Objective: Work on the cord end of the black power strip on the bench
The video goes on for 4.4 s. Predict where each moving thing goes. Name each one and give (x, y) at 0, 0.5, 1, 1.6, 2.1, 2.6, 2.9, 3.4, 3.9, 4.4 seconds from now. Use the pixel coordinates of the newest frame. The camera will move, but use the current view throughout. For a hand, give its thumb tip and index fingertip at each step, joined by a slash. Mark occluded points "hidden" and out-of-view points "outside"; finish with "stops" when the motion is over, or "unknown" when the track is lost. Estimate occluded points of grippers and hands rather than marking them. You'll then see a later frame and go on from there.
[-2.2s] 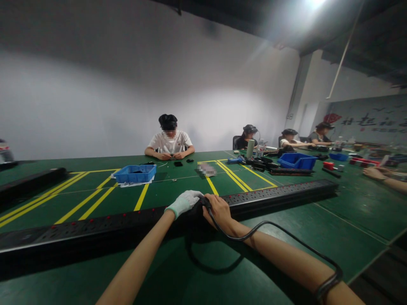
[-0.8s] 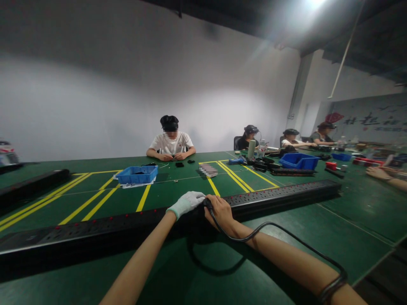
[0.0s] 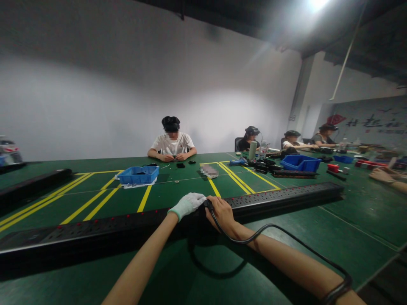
black power cord with plug: (249, 240) (253, 223) (255, 213) (250, 213) (245, 222) (240, 231) (239, 232) (238, 238) (238, 232) (239, 230)
left hand: (203, 200)/(205, 201) (198, 199)/(199, 200) (184, 202)/(188, 202) (185, 203)/(189, 202) (184, 204)/(189, 201) (183, 204)/(189, 201) (183, 204)/(189, 201) (183, 205)/(190, 201) (184, 204)/(189, 201) (187, 203)/(189, 203)
right hand: (208, 208)/(207, 200) (207, 203)/(206, 198) (206, 187)/(204, 186) (196, 200)/(196, 198) unknown

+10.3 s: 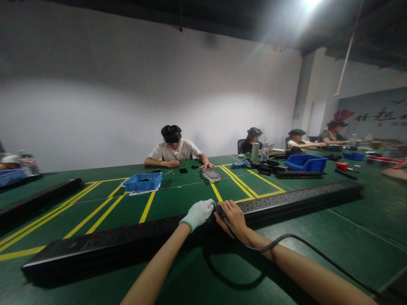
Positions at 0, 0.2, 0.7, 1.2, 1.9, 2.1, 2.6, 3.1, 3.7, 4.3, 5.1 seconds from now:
black power cord with plug: (266, 248) (266, 248) (266, 250) (266, 247) (267, 250) (267, 249) (267, 248) (266, 249) (266, 248) (266, 247) (237, 235)

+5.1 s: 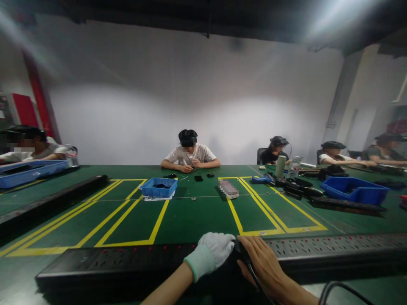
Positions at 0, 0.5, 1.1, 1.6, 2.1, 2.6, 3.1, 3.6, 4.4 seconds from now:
black power cord with plug: (262, 291) (249, 266) (260, 294) (263, 294) outside outside outside outside outside
left hand: (230, 242)/(231, 240) (231, 271)/(233, 242) (234, 268)/(232, 245) (235, 265)/(233, 242) (235, 266)/(233, 242) stops

